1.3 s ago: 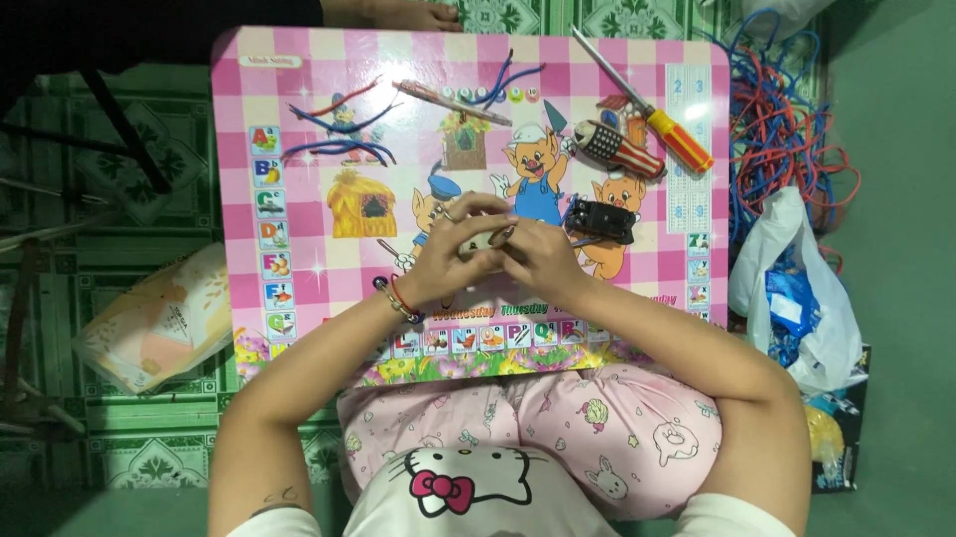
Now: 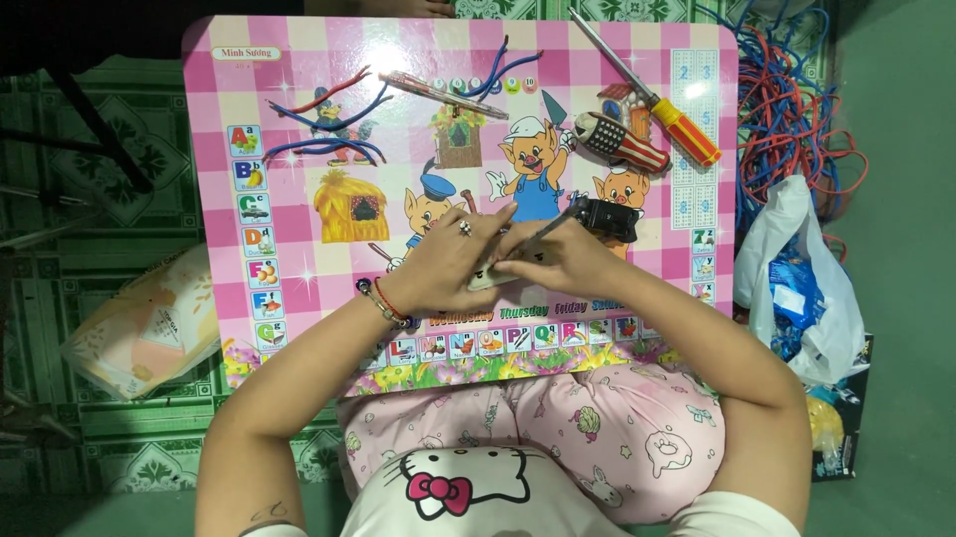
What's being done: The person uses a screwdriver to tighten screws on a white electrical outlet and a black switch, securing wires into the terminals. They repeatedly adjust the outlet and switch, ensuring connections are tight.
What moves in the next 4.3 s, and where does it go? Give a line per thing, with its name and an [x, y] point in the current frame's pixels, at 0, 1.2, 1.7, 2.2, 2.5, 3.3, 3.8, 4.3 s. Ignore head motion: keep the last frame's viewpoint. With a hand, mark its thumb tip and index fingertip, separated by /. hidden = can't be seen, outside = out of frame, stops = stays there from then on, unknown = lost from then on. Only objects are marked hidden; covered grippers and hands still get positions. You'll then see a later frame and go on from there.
white electrical outlet: [494, 272] [512, 260] [511, 258] [501, 261] [500, 260] [503, 257] [506, 245] [507, 248]
thin dark screwdriver: [541, 234] [579, 207] [578, 211] [575, 234] [573, 232] [559, 211] [597, 184] [579, 205]
left hand: [500, 289]/[512, 201] [492, 286]/[516, 206] [492, 285]/[516, 208] [492, 285]/[520, 209] [492, 286]/[520, 210] [491, 280]/[522, 216] [504, 269]/[514, 218] [504, 266]/[511, 218]
right hand: [507, 268]/[504, 265] [542, 248]/[541, 243] [536, 250]/[532, 247] [525, 258]/[533, 253] [513, 243]/[535, 246] [519, 241]/[528, 235] [530, 223]/[539, 212] [523, 239]/[528, 233]

